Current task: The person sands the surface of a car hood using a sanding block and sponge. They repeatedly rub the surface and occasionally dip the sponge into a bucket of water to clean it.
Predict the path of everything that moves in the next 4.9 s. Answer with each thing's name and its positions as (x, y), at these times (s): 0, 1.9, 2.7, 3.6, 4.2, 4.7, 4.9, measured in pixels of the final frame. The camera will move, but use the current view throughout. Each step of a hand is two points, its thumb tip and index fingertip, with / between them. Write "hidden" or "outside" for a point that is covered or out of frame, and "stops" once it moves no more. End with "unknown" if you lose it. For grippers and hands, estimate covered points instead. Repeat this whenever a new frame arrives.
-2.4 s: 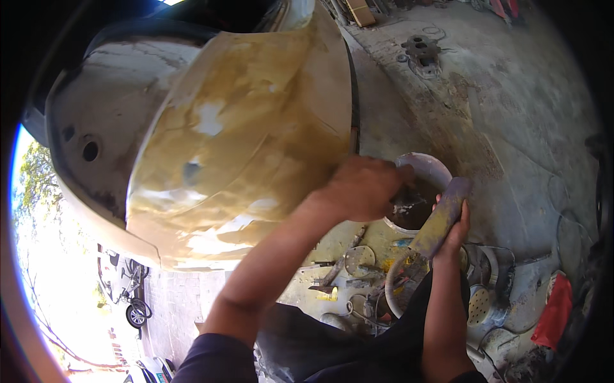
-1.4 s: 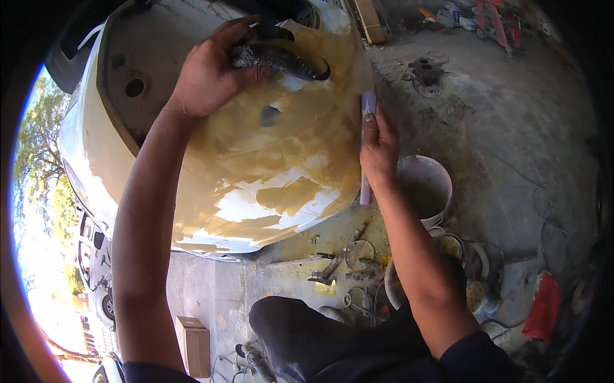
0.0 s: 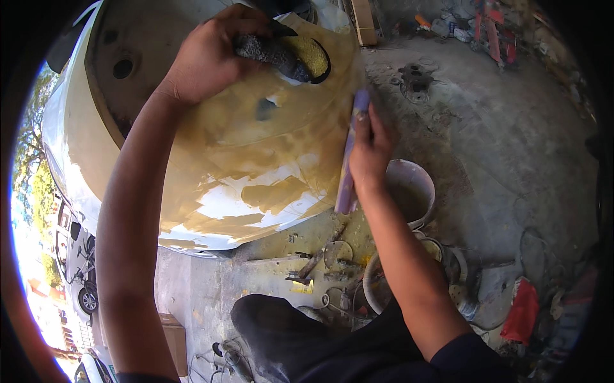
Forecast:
purple sanding block: (352, 153) (337, 171) (326, 187) (335, 152) (337, 195) (343, 155) (338, 192)
right hand: (354, 122)/(362, 109) (349, 136)/(359, 123) (330, 162)/(351, 139) (328, 144)/(346, 118) (339, 162)/(357, 139) (346, 137)/(362, 115) (345, 151)/(361, 130)

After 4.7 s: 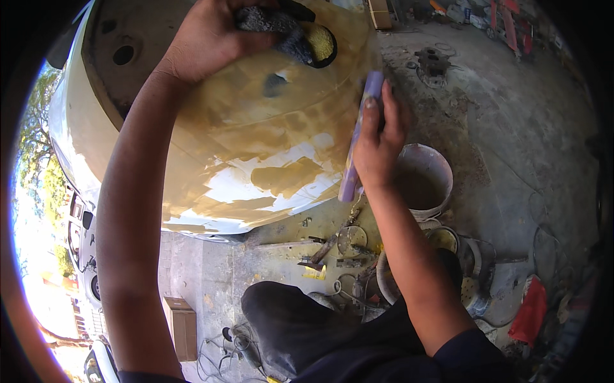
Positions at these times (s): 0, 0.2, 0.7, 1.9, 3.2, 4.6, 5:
purple sanding block: (360, 137) (354, 175) (345, 167) (327, 139) (360, 171) (367, 165) (360, 166)
gray and yellow sponge: (287, 33) (287, 32) (288, 32) (281, 35) (282, 36) (274, 35) (275, 34)
left hand: (268, 44)/(269, 16) (265, 45)/(269, 17) (268, 43)/(277, 13) (273, 47)/(271, 13) (260, 47)/(278, 20) (239, 36)/(258, 17) (240, 35)/(260, 15)
right hand: (363, 118)/(380, 95) (362, 133)/(378, 111) (346, 145)/(369, 120) (313, 173)/(318, 150) (364, 157)/(382, 138) (374, 137)/(379, 126) (373, 133)/(385, 120)

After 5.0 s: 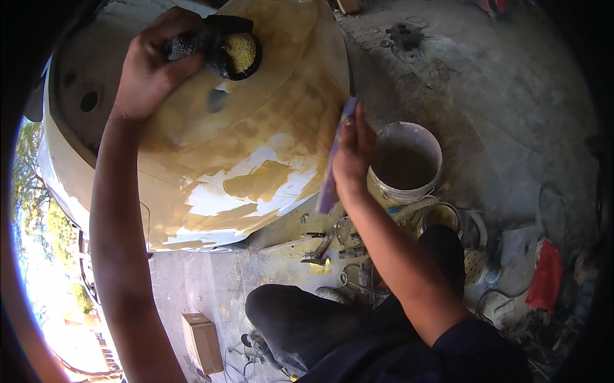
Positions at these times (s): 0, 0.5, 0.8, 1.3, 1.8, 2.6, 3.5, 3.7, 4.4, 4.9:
purple sanding block: (337, 156) (347, 150) (348, 150) (332, 151) (335, 147) (321, 191) (309, 199) (336, 167) (331, 170) (316, 184)
gray and yellow sponge: (217, 48) (218, 49) (218, 48) (219, 48) (219, 48) (238, 54) (231, 40) (240, 34) (217, 38) (216, 40)
left hand: (184, 59)/(198, 34) (201, 63)/(209, 32) (190, 60)/(205, 34) (209, 58)/(208, 30) (211, 57)/(212, 26) (205, 56)/(207, 35) (215, 46)/(216, 35) (211, 39)/(209, 40) (199, 37)/(232, 18) (199, 40)/(224, 24)
right hand: (344, 121)/(355, 104) (348, 116)/(350, 104) (349, 114)/(348, 102) (342, 109)/(353, 91) (341, 103)/(349, 86) (331, 159)/(351, 138) (325, 172)/(349, 156) (345, 151)/(366, 138) (338, 153)/(352, 139) (330, 160)/(350, 149)

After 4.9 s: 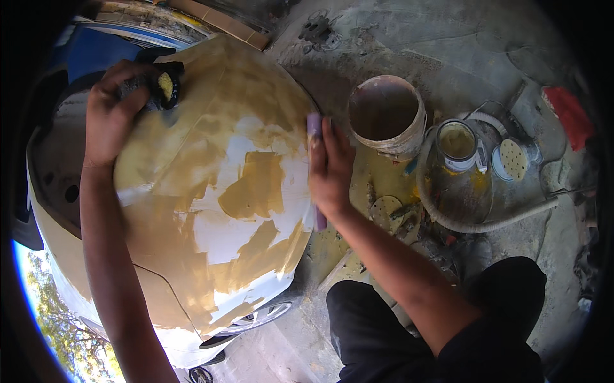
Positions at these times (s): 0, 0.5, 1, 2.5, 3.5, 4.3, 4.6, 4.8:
purple sanding block: (317, 171) (320, 174) (329, 154) (313, 208) (333, 163) (319, 183) (320, 179) (332, 160)
gray and yellow sponge: (153, 87) (156, 83) (157, 83) (154, 82) (159, 79) (165, 74) (164, 78) (161, 81)
left hand: (140, 93)/(154, 72) (143, 90)/(155, 72) (143, 87)/(155, 70) (139, 85)/(152, 70) (141, 83)/(153, 73) (141, 79)/(152, 68) (144, 82)/(152, 75) (148, 88)/(160, 78)
right hand: (315, 142)/(324, 119) (324, 135)/(331, 115) (322, 124)/(326, 110) (314, 177)/(326, 154) (332, 139)/(338, 125) (328, 136)/(337, 120) (325, 136)/(337, 122) (327, 129)/(333, 118)

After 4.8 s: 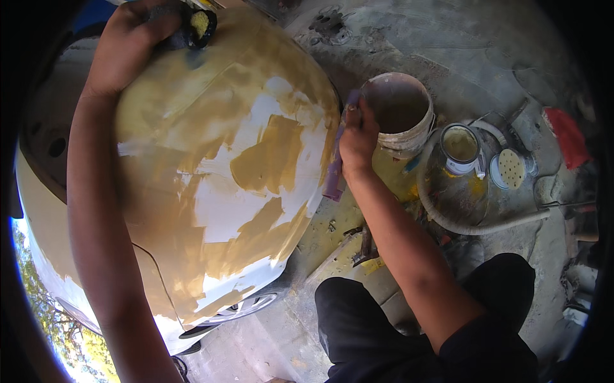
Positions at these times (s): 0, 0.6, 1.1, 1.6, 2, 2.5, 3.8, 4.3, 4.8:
purple sanding block: (342, 146) (342, 144) (310, 184) (298, 215) (299, 212) (314, 184) (331, 157) (320, 186) (311, 203)
left hand: (173, 31)/(188, 23) (170, 30)/(177, 31) (170, 24)/(177, 24) (165, 27)/(176, 22) (158, 24)/(175, 16) (161, 21)/(177, 13) (164, 21)/(180, 14) (161, 23)/(174, 20) (160, 20)/(173, 15)
right hand: (342, 113)/(348, 104) (342, 108)/(345, 102) (323, 150)/(340, 129) (306, 185)/(326, 164) (307, 182)/(330, 160) (319, 161)/(344, 143) (321, 148)/(346, 127) (326, 161)/(343, 141) (326, 169)/(341, 152)

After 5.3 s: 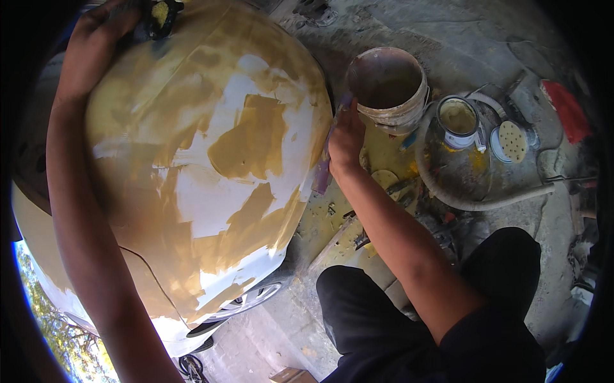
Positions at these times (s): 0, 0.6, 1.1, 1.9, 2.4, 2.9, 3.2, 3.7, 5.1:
purple sanding block: (332, 146) (316, 173) (330, 152) (327, 141) (315, 168) (298, 204) (310, 173) (298, 208) (282, 104)
gray and yellow sponge: (156, 18) (156, 18) (155, 19) (155, 19) (152, 28) (152, 31) hidden hidden hidden
left hand: (126, 22)/(138, 14) (133, 20)/(147, 14) (136, 11)/(137, 17) (143, 6)/(148, 6) (134, 19)/(145, 17) (137, 18)/(148, 15) (135, 18)/(147, 12) (138, 16)/(148, 11) (138, 6)/(135, 11)
right hand: (334, 121)/(338, 109) (336, 132)/(345, 119) (341, 130)/(342, 119) (343, 106)/(349, 96) (321, 144)/(341, 125) (307, 169)/(326, 142) (316, 154)/(334, 130) (311, 167)/(329, 141) (272, 81)/(273, 41)

